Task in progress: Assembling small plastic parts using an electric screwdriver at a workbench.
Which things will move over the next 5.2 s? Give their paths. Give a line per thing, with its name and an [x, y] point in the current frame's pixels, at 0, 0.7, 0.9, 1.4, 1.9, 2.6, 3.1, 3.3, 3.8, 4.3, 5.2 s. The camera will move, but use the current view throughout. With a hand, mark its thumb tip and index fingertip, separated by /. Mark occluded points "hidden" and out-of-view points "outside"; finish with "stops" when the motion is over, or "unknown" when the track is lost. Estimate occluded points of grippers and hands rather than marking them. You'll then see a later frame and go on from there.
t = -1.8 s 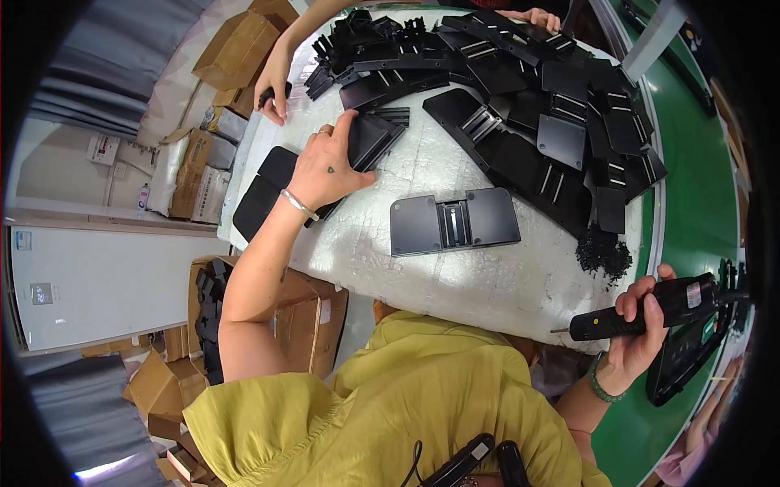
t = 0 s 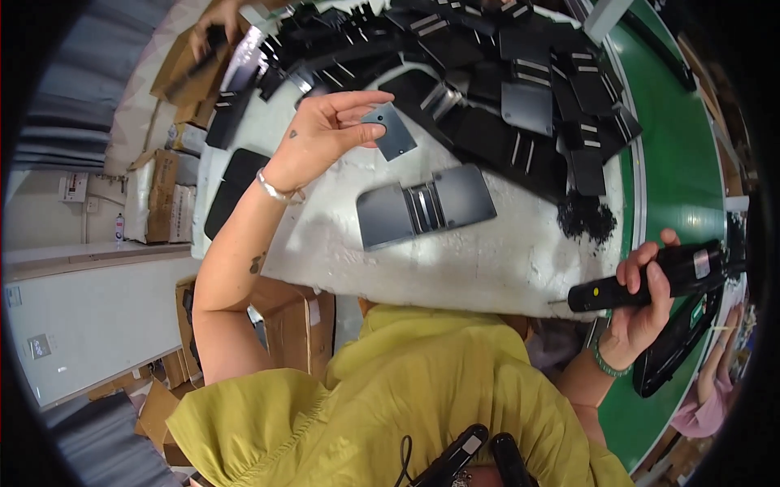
black electric screwdriver: [652, 278] [645, 285] [647, 285] [654, 293] [674, 297] [683, 322] [686, 324] [674, 341] [641, 293] [613, 288] [616, 265]
black plastic stand base: [425, 207] [430, 200] [428, 203] [428, 221] [483, 255] [504, 266] [504, 266] [504, 266] [504, 266] [509, 255] [507, 254]
small black cover plate: [390, 130] [428, 206] [427, 202] [433, 223] [502, 263] hidden hidden hidden [507, 257] [509, 257] [502, 247]
left hand: [381, 132]/[390, 98] [426, 209]/[442, 179] [424, 201]/[424, 155] [439, 224]/[429, 190] [503, 268]/[506, 233] [581, 255]/[596, 244] [588, 240]/[595, 233] [572, 234]/[587, 234] [506, 230]/[513, 178] [510, 258]/[514, 225] [507, 255]/[508, 227]
right hand: [654, 269]/[664, 225] [657, 275]/[669, 231] [657, 276]/[667, 231] [662, 286]/[675, 237] [691, 280]/[704, 261] [706, 334]/[728, 301] [703, 350]/[731, 322] [665, 383]/[709, 357] [653, 312]/[686, 268] [614, 294]/[645, 243] [581, 255]/[607, 209]

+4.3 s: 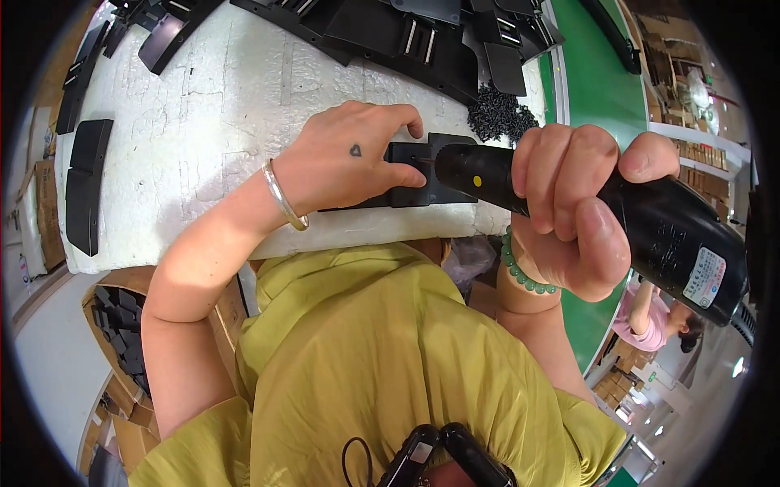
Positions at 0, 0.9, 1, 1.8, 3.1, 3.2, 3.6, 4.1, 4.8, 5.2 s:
black electric screwdriver: [595, 205] [605, 170] [630, 170] [645, 230] [545, 250] [539, 259] [507, 275] [605, 237] [588, 215] [533, 163]
black plastic stand base: [408, 172] [405, 170] [388, 170] [348, 138] [377, 157] [376, 158] [375, 158] [370, 125] [447, 227] [148, 131]
small black cover plate: [409, 172] [399, 161] [386, 164] hidden [380, 154] [378, 156] [380, 156] [369, 128] hidden hidden
left hand: [410, 174]/[410, 133] [407, 170]/[402, 136] [398, 173]/[398, 134] [476, 170]/[499, 141] [380, 162]/[365, 117] [382, 163]/[364, 120] [386, 164]/[369, 122] [377, 141]/[374, 84] [255, 175]/[321, 119] [125, 165]/[128, 135]
right hand: [596, 212]/[642, 141] [541, 154]/[579, 86] [637, 176]/[663, 120] [658, 222]/[677, 202] [532, 281]/[603, 214] [518, 285]/[587, 226] [444, 293]/[530, 244] [647, 259]/[672, 182] [517, 255]/[547, 135] [525, 156]/[504, 76]

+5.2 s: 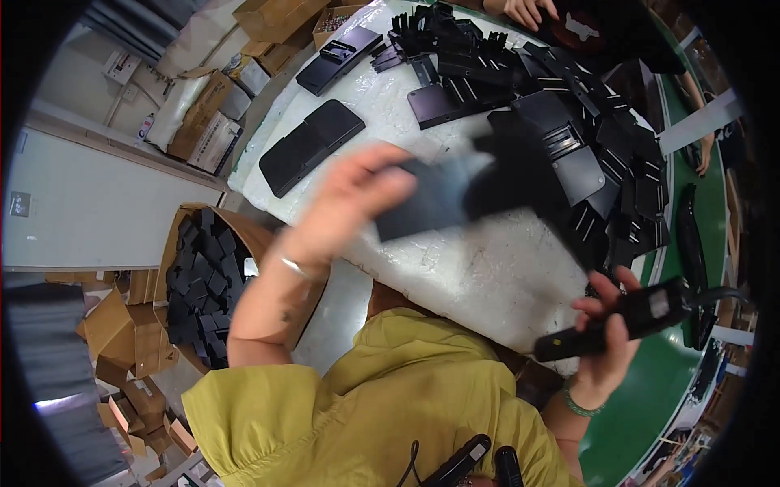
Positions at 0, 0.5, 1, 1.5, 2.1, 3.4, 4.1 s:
black electric screwdriver: [615, 324] [646, 352] [645, 334] [641, 332] [639, 338] [641, 339] [670, 375]
black plastic stand base: [463, 189] [304, 136] [173, 284] hidden hidden hidden hidden
black plastic stand base with cover: [311, 146] [325, 137] [179, 287] hidden hidden hidden hidden
black plastic stand base: [457, 99] [457, 99] [457, 99] [451, 99] [421, 174] [490, 259] [519, 288]
left hand: [409, 181]/[418, 163] [274, 148]/[273, 149] [166, 294]/[173, 297] [431, 107]/[425, 85] [395, 203]/[407, 150] [505, 237]/[491, 225] [548, 284]/[563, 261]
right hand: [615, 315]/[622, 266] [667, 324]/[668, 311] [657, 314]/[655, 311] [654, 313]/[648, 311] [651, 316]/[650, 314] [650, 320]/[649, 312] [683, 355]/[689, 353]

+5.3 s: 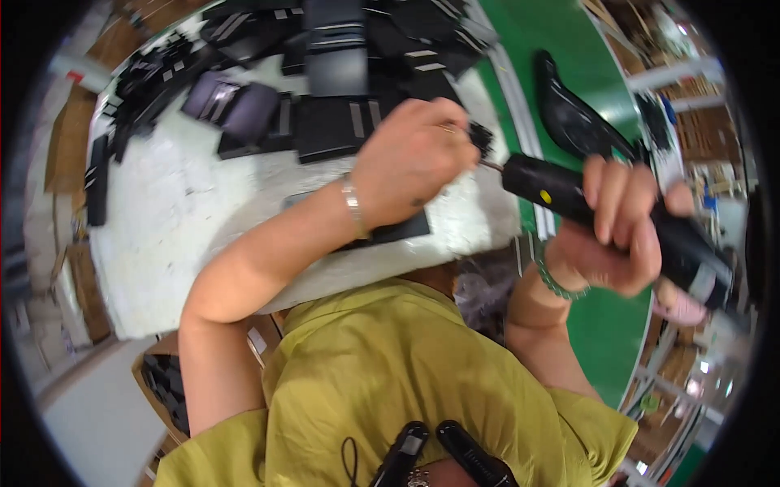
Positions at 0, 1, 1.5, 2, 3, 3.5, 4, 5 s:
black electric screwdriver: [615, 222] [583, 186] [589, 181] [582, 184] [590, 207] [567, 208] [567, 205] [426, 229]
black plastic stand base: [378, 228] [378, 228] [378, 228] [378, 228] [378, 228] [378, 228] [365, 215] [383, 217]
small black cover plate: [203, 85] [203, 85] [203, 85] [206, 81] [275, 152] [352, 222] [353, 220] [370, 221]
black plastic stand base: [232, 103] [232, 103] [297, 115] [263, 133] stops
left hand: [453, 169]/[462, 164] [203, 133]/[239, 77] [278, 146]/[289, 74] [220, 86]/[206, 70] [288, 166]/[289, 131] [348, 212]/[370, 189] [350, 212]/[365, 177] [378, 225]/[370, 192]
right hand: [648, 235]/[685, 194] [621, 186]/[641, 136] [625, 179]/[640, 125] [609, 178]/[620, 128] [628, 207]/[645, 151] [628, 218]/[648, 174] [628, 213]/[648, 169] [441, 230]/[432, 151]

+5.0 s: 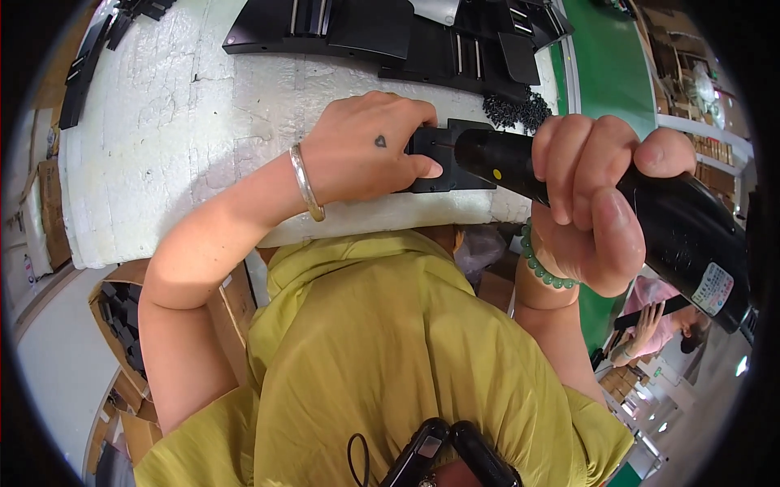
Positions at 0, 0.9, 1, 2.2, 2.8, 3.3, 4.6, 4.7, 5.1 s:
black electric screwdriver: [603, 195] [663, 224] [661, 219] [654, 276] [614, 258] [576, 266] [611, 124] [554, 103] [505, 87]
black plastic stand base: [427, 158] [411, 154] [411, 153] [375, 142] [375, 142] [416, 156] [362, 27] [459, 57] [404, 122]
small black cover plate: [430, 158] [413, 154] [413, 153] hidden [421, 156] [417, 156] hidden hidden hidden
left hand: [430, 165]/[426, 127] [404, 166]/[407, 120] [401, 166]/[408, 115] [495, 179]/[503, 169] [423, 124]/[457, 66] [418, 165]/[408, 116] [320, 10]/outside [379, 37]/outside [306, 104]/[350, 78]
right hand: [609, 202]/[656, 131] [667, 215]/[703, 178] [671, 215]/[705, 184] [677, 325]/[710, 302] [633, 306]/[681, 272] [555, 301]/[618, 261] [603, 116]/[599, 71] [526, 146]/[536, 70] [482, 190]/[477, 104]

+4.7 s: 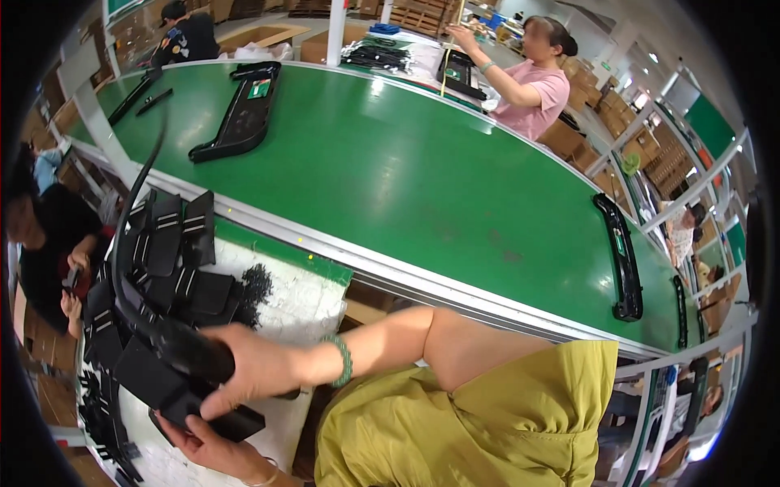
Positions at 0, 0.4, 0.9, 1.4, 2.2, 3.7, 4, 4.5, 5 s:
black electric screwdriver: [201, 356] [199, 374] [217, 406] [229, 350] [231, 331] [260, 307] [263, 311] [255, 342] [260, 337]
black plastic stand base: [185, 392] [216, 425] [222, 431] outside stops
black plastic stand base: [175, 397] [175, 397] [175, 397] [175, 397] [249, 426] [237, 434] stops
small black cover plate: hidden hidden hidden hidden hidden [165, 442] [169, 438] [242, 429] [241, 438]
left hand: [177, 415]/[161, 401] [196, 458]/[197, 425] [264, 470]/[238, 453] outside [270, 441]/[219, 410] [160, 444]/[151, 437] [168, 440]/[147, 422] [245, 431]/[226, 426] [235, 441]/[225, 432]
right hand: [210, 407]/[188, 354] [237, 424]/[214, 380] [237, 453]/[212, 419] [219, 374]/[204, 344] [219, 350]/[206, 319] [249, 324]/[233, 290] [249, 321]/[232, 286] [268, 350]/[231, 320] [263, 337]/[226, 300]

